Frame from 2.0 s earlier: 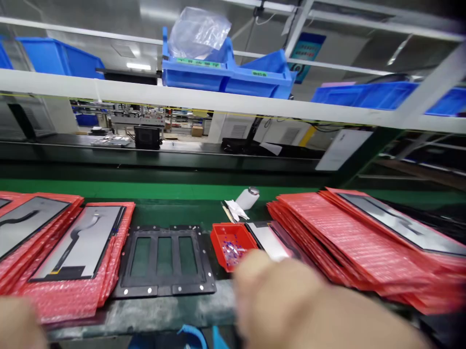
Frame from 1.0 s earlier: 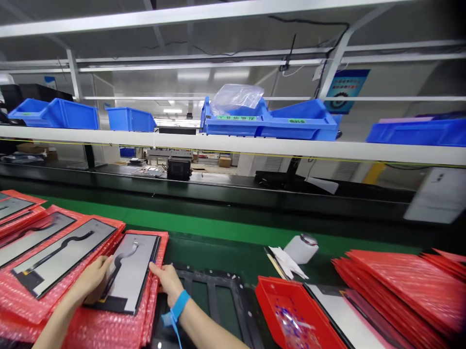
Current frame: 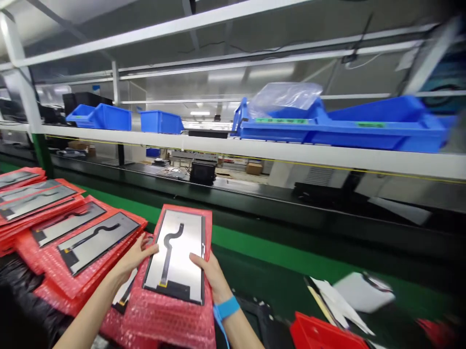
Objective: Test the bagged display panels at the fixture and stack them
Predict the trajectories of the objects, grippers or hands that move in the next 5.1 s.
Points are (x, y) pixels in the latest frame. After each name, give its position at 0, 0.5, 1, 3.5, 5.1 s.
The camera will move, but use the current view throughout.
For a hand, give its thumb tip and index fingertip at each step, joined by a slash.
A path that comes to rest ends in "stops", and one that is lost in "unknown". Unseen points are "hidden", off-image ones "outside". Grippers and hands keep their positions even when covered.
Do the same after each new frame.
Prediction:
bunch of display panels with red bubble bags: (177, 257) (222, 234) (222, 240) (227, 239) (225, 237)
left hand: (157, 243)/(149, 232) (207, 233)/(203, 220) (207, 238)/(203, 225) (218, 182)/(227, 176) (182, 229)/(178, 229)
right hand: (192, 252)/(193, 240) (231, 244)/(235, 239) (231, 251)/(234, 247) (231, 242)/(233, 239) (233, 240)/(235, 234)

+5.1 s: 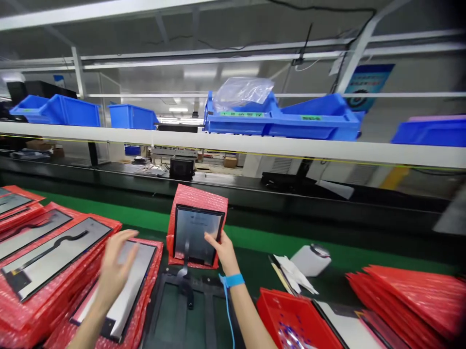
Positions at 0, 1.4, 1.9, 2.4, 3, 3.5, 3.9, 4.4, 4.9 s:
bunch of display panels with red bubble bags: (197, 233) (201, 226) (198, 226) (201, 222) (197, 230) (198, 227) (196, 225) (199, 223) (195, 225)
empty red bubble bag: hidden (169, 238) (163, 232) (168, 225) (134, 223) hidden hidden hidden hidden
left hand: (153, 229)/(150, 230) (166, 230)/(166, 234) (161, 227)/(165, 230) (167, 222)/(168, 223) (103, 222)/(100, 221) unknown
right hand: (206, 234)/(208, 227) (202, 229)/(207, 223) (207, 223)/(208, 218) (200, 228)/(205, 224) (202, 228)/(206, 224) (200, 230)/(205, 225) (202, 228)/(204, 228) (202, 228)/(216, 218) (208, 249)/(218, 236)

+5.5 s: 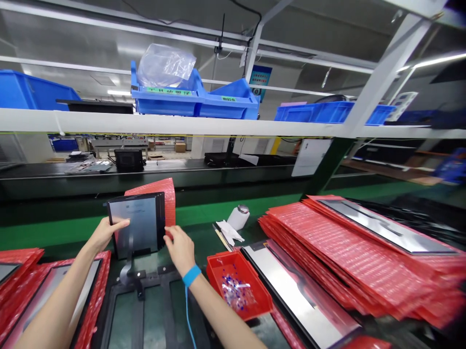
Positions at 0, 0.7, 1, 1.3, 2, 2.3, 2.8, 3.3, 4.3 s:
right hand: (166, 237)/(164, 227) (165, 218)/(165, 219) (166, 222)/(167, 225) (164, 223)/(166, 225) (163, 219)/(163, 220) (166, 230)/(166, 231) (161, 222)/(160, 220) (163, 227)/(162, 227) (158, 222)/(159, 222)

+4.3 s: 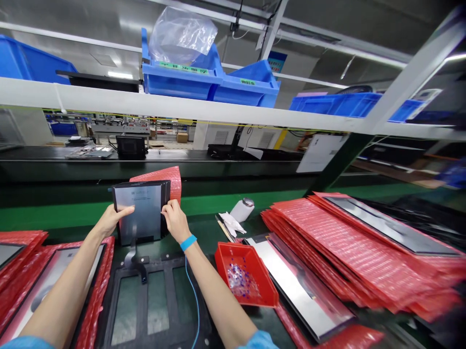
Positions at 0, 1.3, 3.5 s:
left hand: (133, 210)/(134, 209) (134, 213)/(131, 208) (138, 236)/(137, 221)
right hand: (164, 211)/(164, 211) (246, 265)/(239, 263) (147, 205)/(150, 196)

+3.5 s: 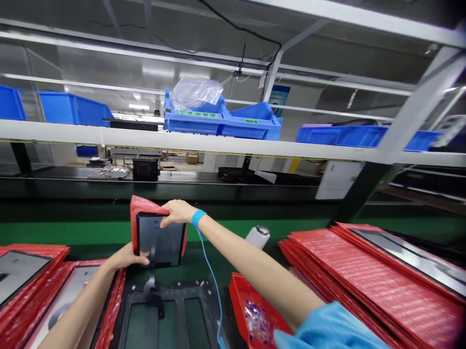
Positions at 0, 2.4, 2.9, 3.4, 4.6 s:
bunch of display panels with red bubble bags: (159, 238) outside (392, 294) stops
bunch of display panels with red bubble bags: (73, 305) (73, 305) (73, 305) (73, 305) (108, 332)
right hand: (162, 227)/(165, 218) outside/(453, 304) unknown

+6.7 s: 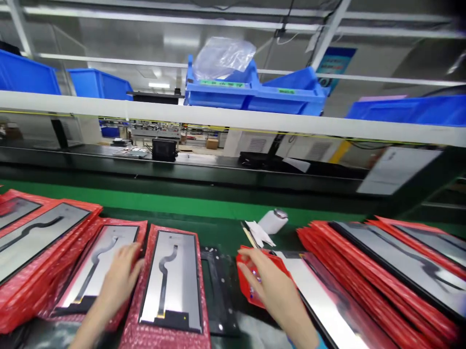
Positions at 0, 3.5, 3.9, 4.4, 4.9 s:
right hand: (240, 264)/(237, 257) (196, 231)/(195, 229) (193, 224)/(196, 229) (186, 225)/(190, 228) (130, 251)/(130, 249)

